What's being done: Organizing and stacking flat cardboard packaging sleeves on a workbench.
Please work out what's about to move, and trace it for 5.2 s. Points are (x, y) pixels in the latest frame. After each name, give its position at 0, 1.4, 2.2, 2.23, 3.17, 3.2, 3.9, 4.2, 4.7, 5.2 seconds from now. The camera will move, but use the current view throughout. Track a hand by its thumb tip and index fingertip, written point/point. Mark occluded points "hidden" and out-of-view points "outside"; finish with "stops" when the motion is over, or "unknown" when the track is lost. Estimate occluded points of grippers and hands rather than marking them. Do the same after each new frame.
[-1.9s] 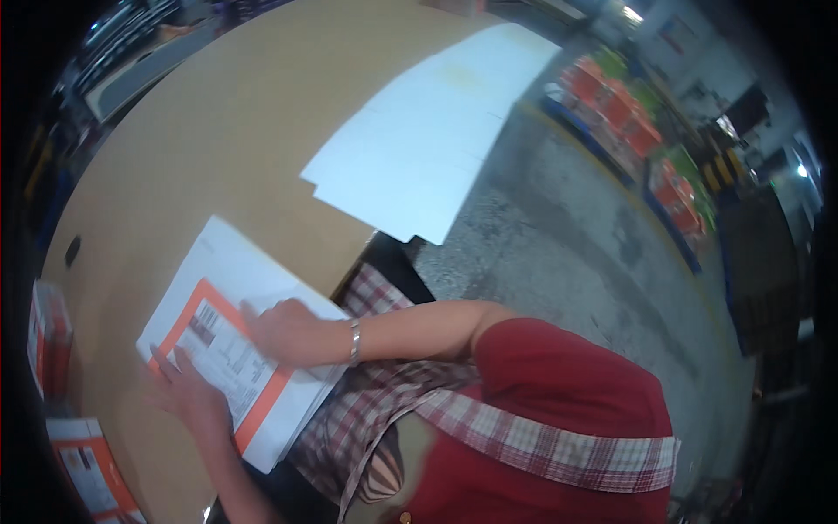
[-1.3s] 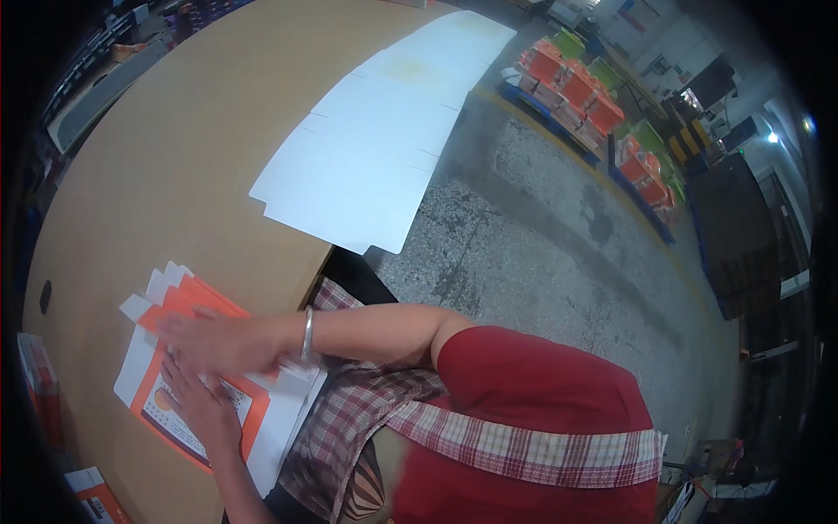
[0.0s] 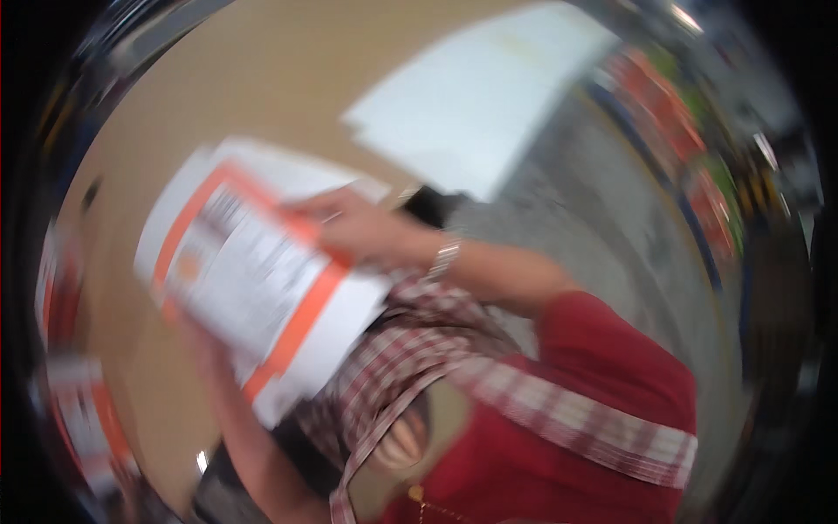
orange and white cardboard sleeve: (262, 275) (258, 292) (262, 300) (262, 300) (262, 300) (262, 300) hidden hidden hidden hidden
orange and white cardboard sleeve: (478, 98) (478, 98) (478, 98) (478, 98) (281, 246) (266, 271) (263, 299) (269, 288) stops
left hand: (172, 289)/(189, 265) (241, 282)/(214, 258) (276, 258)/(239, 226) (276, 256)/(239, 224) (196, 271)/(195, 249) (186, 273)/(190, 254) (249, 280)/(217, 257) (273, 267)/(229, 246) (272, 267)/(242, 236) (278, 262)/(250, 231)
right hand: (323, 237)/(287, 210) (257, 259)/(236, 212) (386, 215)/(355, 171) (399, 172)/(374, 121) (346, 171)/(300, 138) (336, 199)/(295, 163) (316, 283)/(293, 242) (313, 166)/(297, 160) (275, 263)/(260, 217) (430, 192)/(373, 171)

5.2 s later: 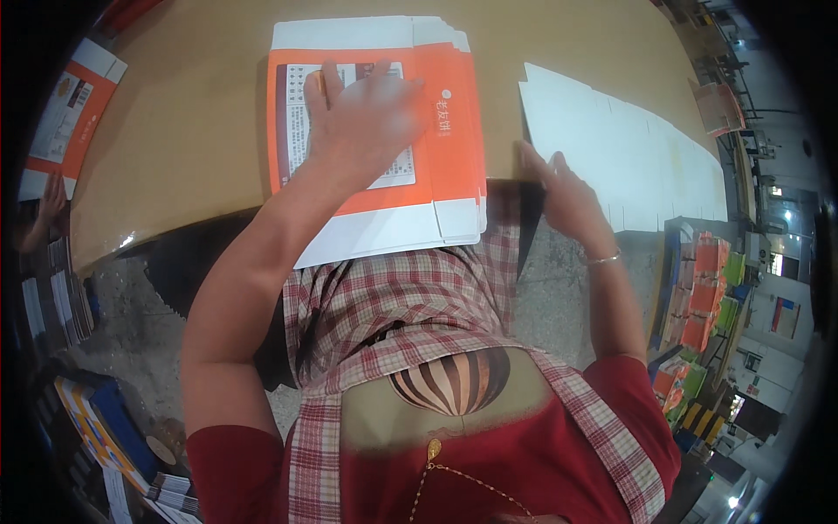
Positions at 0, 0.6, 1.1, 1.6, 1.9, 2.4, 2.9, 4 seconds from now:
orange and white cardboard sleeve: (618, 155) (410, 120) (367, 136) (371, 140) (378, 134) (378, 134) (378, 134) hidden
orange and white cardboard sleeve: hidden (649, 162) (649, 162) (649, 162) (649, 162) (605, 129) (418, 118) (373, 134)
left hand: (412, 125)/(413, 81) (341, 66)/(324, 43) (348, 124)/(354, 73) (402, 123)/(393, 75) (431, 131)/(422, 80) (423, 131)/(416, 79) (352, 65)/(325, 40) (360, 118)/(349, 75)
right hand: (554, 195)/(533, 141) (493, 174)/(509, 105) (460, 151)/(478, 116) (423, 142)/(436, 102) (534, 132)/(545, 104) (623, 145)/(624, 91) (494, 147)/(519, 88) (432, 133)/(439, 93)

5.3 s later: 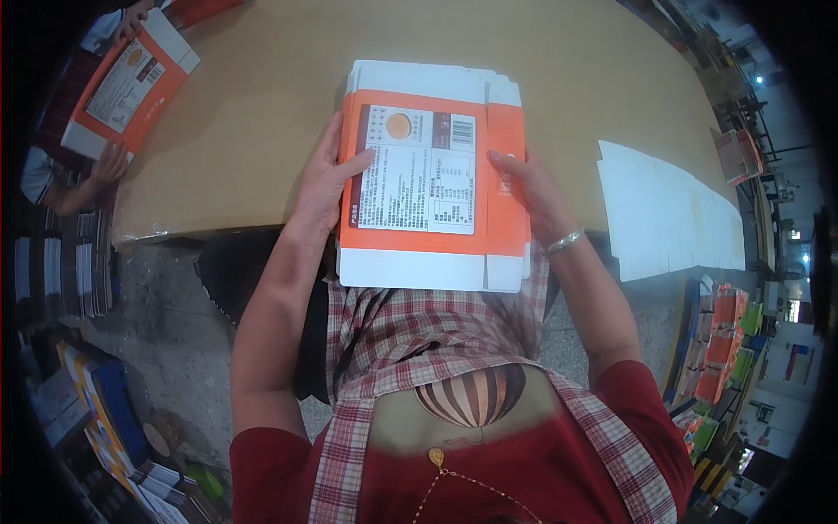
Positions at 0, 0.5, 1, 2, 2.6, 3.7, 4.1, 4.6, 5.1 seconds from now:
stack of folded orange cardboard sleeves: (435, 174) (432, 183) (464, 167) (442, 165) (440, 183) (435, 68) (424, 46) (406, 72) (374, 20)
left hand: (374, 152)/(348, 116) (469, 150)/(483, 113) (402, 73)/(393, 31) (348, 195)/(345, 184) (379, 199)/(357, 174) (373, 144)/(366, 101) (234, 113)/(129, 46) (357, 72)/(375, 0) (295, 24)/outside
right hand: (494, 150)/(491, 138) (486, 154)/(488, 139) (553, 143)/(551, 136) (402, 127)/(418, 102) (525, 216)/(523, 204) (486, 128)/(506, 86) (516, 41)/outside (444, 67)/(423, 15) (479, 6)/outside

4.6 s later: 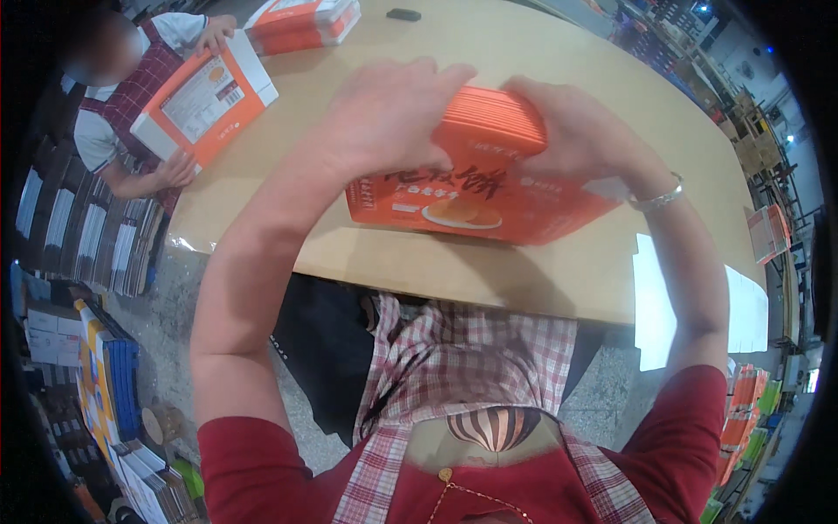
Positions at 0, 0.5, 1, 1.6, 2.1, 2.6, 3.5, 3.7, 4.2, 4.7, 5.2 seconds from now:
stack of folded orange cardboard sleeves: (478, 168) (461, 124) (491, 134) (328, 187) (251, 164) (252, 174) stops
orange and white cardboard sleeve: (687, 308) (687, 308) (687, 308) (687, 308) (687, 308) (687, 308) (706, 315) (652, 291) (582, 263) (538, 262) (460, 239)
orange and white cardboard sleeve: hidden hidden hidden hidden hidden hidden (627, 312) (569, 373) (532, 367) (524, 366) (684, 307)
left hand: (432, 158)/(456, 88) (389, 113)/(300, 12) (426, 211)/(368, 113) (238, 167)/(199, 147) (313, 281)/(271, 255) (339, 269)/(310, 232) (506, 270)/(511, 238) (535, 242)/(531, 238) (504, 209)/(517, 211) (462, 208)/(471, 215) (401, 220)/(421, 202)
right hand: (511, 166)/(497, 110) (551, 115)/(556, 62) (517, 210)/(530, 177) (371, 177)/(368, 180) (263, 158)/(269, 172) (403, 218)/(406, 183) (647, 320)/(647, 283) (666, 326)/(670, 280) (593, 307)/(595, 264) (593, 348)/(597, 337) (697, 360)/(705, 354)

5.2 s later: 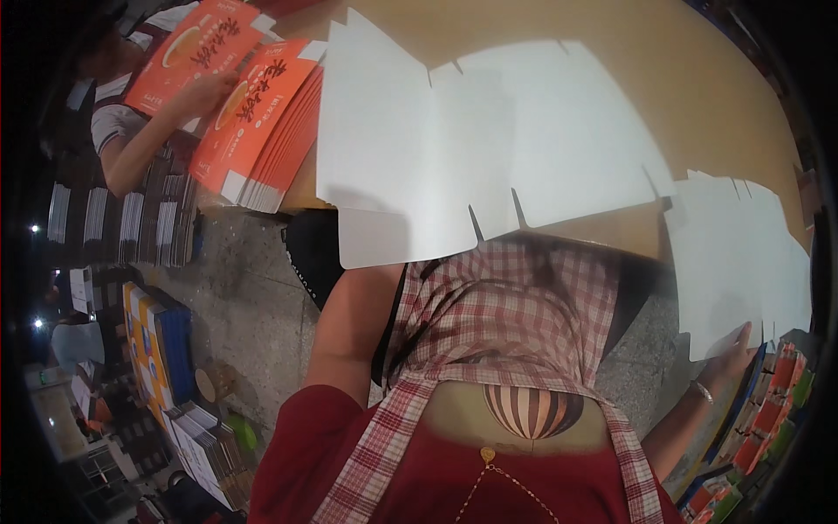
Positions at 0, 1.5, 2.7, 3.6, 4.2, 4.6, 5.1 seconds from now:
orange and white cardboard sleeve: (478, 144) (557, 168) (531, 192) stops
orange and white cardboard sleeve: (736, 259) (732, 260) (732, 260) (732, 260) (732, 260) (708, 234) (571, 196)
left hand: (420, 135)/(445, 121) (538, 168)/(508, 124) (548, 185)/(547, 149) (568, 200)/(568, 153) (562, 208)/(561, 161) (564, 196)/(557, 153) (543, 165)/(525, 127)
right hand: (746, 322)/(754, 317) (513, 240)/(511, 218) (588, 174)/(595, 147) (577, 190)/(574, 163) (675, 280)/(692, 235) (728, 270)/(749, 207) (612, 225)/(635, 187)

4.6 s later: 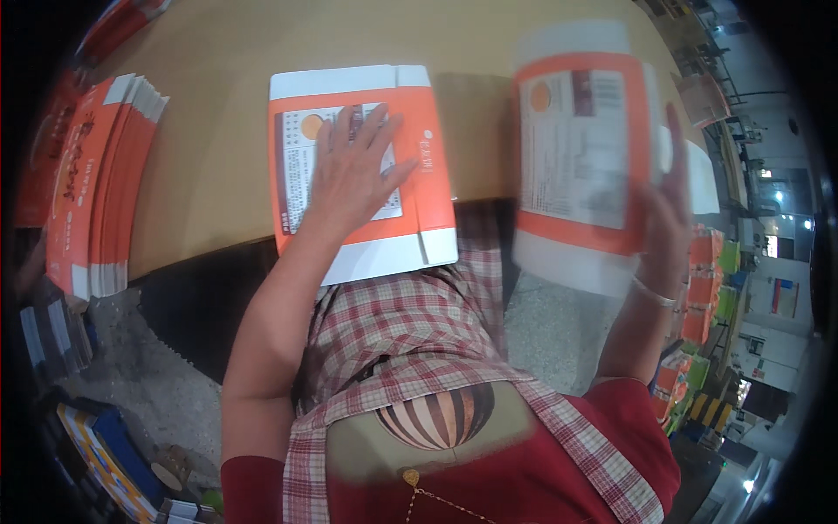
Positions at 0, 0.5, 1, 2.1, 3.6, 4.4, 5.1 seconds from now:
orange and white cardboard sleeve: (589, 157) (416, 158) (369, 164) (360, 167) (315, 263) hidden hidden
orange and white cardboard sleeve: hidden (638, 169) (638, 169) (638, 169) (380, 159) (336, 169) (353, 163)
left hand: (408, 160)/(390, 115) (375, 134)/(348, 98) (316, 149)/(295, 113) (396, 143)/(393, 104) (326, 141)/(299, 90) (392, 155)/(376, 109) (416, 170)/(397, 120)
right hand: (625, 192)/(636, 121) (472, 174)/(491, 127) (409, 164)/(438, 114) (411, 178)/(424, 131) (450, 193)/(470, 146) (438, 149)/(429, 109) (585, 217)/(590, 170)

